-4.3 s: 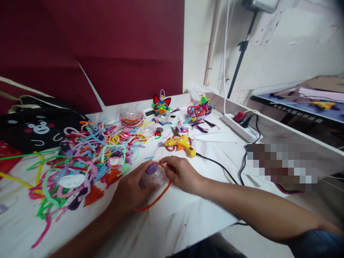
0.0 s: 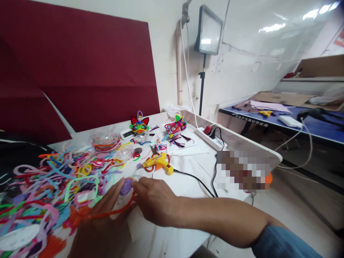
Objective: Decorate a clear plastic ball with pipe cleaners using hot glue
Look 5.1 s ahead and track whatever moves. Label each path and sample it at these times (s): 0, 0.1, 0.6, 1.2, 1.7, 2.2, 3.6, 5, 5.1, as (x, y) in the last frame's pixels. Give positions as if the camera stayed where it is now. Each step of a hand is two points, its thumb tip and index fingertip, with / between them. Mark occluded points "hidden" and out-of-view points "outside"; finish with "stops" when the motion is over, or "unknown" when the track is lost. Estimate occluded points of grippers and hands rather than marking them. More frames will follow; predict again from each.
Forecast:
clear plastic ball half with purple and orange pipe cleaners: (126, 193) (125, 193) (129, 177) (135, 189) (136, 190) (135, 193) (135, 196) stops
left hand: (126, 209)/(136, 199) (126, 208)/(137, 195) (127, 187)/(137, 175) (136, 195)/(140, 185) (137, 197)/(139, 184) (130, 194)/(135, 182) (129, 191)/(134, 186) (134, 191)/(134, 182) (134, 191)/(134, 182)
right hand: (137, 201)/(133, 194) (137, 198)/(133, 191) (140, 182)/(134, 173) (144, 194)/(138, 187) (145, 198)/(138, 188) (146, 197)/(138, 187) (146, 199)/(139, 189) (145, 194)/(138, 187) (145, 193)/(138, 186)

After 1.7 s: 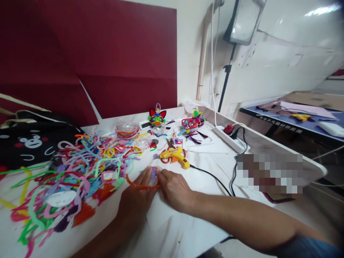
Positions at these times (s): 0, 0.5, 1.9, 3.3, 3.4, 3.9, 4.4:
left hand: (155, 183)/(156, 171) (149, 179)/(152, 169) (148, 176)/(153, 172) (152, 177)/(153, 169) stops

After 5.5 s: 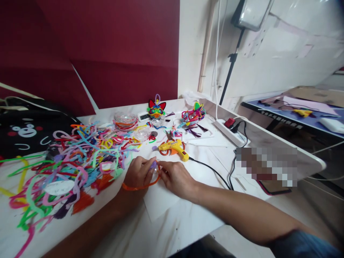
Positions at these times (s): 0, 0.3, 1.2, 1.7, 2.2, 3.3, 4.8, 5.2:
clear plastic ball half with purple and orange pipe cleaners: (153, 173) (155, 171) (155, 172) (154, 172) (149, 167) (150, 169) stops
yellow hot glue gun: (175, 148) (170, 146) (174, 142) (172, 132) (179, 144) (178, 153) (176, 156) (176, 155)
left hand: (152, 168)/(155, 158) (151, 168)/(155, 159) (158, 179)/(157, 159) (157, 175)/(155, 159) (155, 172)/(149, 153) (155, 173)/(151, 155) stops
right hand: (161, 172)/(157, 172) (175, 155)/(171, 152) (179, 147)/(181, 148) (175, 143)/(182, 143) (179, 159)/(181, 147) (182, 166)/(178, 156) (181, 169)/(181, 162) (183, 168)/(181, 159)

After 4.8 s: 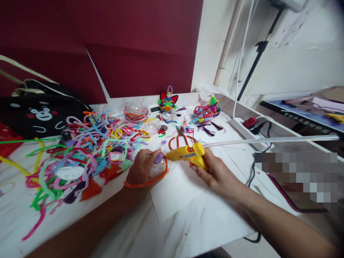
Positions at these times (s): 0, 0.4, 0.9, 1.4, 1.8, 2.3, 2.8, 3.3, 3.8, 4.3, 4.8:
right hand: (195, 168)/(195, 160) (196, 167)/(194, 157) (196, 167)/(196, 160) (194, 171)/(197, 167) (194, 170)/(196, 166) (196, 168)/(196, 162) (196, 168)/(197, 162) (195, 169)/(197, 166) (195, 172)/(195, 168) (196, 169)/(197, 166) (196, 168)/(197, 164)

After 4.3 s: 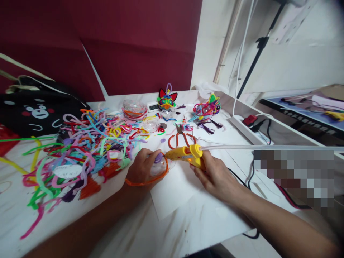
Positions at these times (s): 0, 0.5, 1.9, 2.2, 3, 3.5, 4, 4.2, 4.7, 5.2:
clear plastic ball half with purple and orange pipe cleaners: (158, 165) (159, 166) (161, 169) (163, 171) stops
yellow hot glue gun: (187, 153) (187, 153) (191, 145) (194, 146) stops
left hand: (165, 169)/(161, 151) (165, 169)/(162, 152) (166, 173)/(164, 155) (167, 173)/(165, 158) (161, 175)/(167, 163) (164, 175)/(169, 163) (166, 177)/(171, 168) (164, 177)/(170, 167) (160, 170)/(167, 165) (160, 164)/(165, 163)
right hand: (195, 167)/(196, 164) (195, 166)/(196, 162) (196, 153)/(194, 146) (179, 174)/(173, 168) (174, 178)/(166, 171) (172, 175)/(168, 169) (175, 177)/(172, 183) (174, 180)/(170, 184) (174, 181)/(170, 181) (174, 182)/(168, 173)

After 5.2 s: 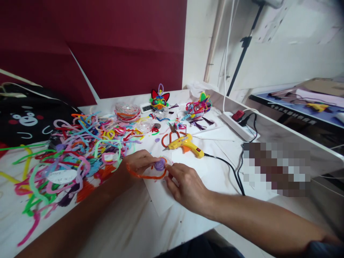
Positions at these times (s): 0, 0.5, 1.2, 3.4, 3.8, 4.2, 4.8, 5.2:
yellow hot glue gun: (187, 143) (187, 143) (187, 143) (187, 143) (187, 143) (186, 145) (207, 149) (201, 160)
left hand: (154, 163)/(159, 161) (151, 165)/(159, 163) (153, 167)/(159, 162) (160, 171)/(169, 165) stops
right hand: (168, 178)/(163, 171) (170, 178)/(162, 171) (168, 172)/(164, 169) (173, 178)/(166, 177) (194, 154)/(196, 152) (194, 150)/(196, 152) (209, 164)/(215, 160) (206, 175)/(204, 165)

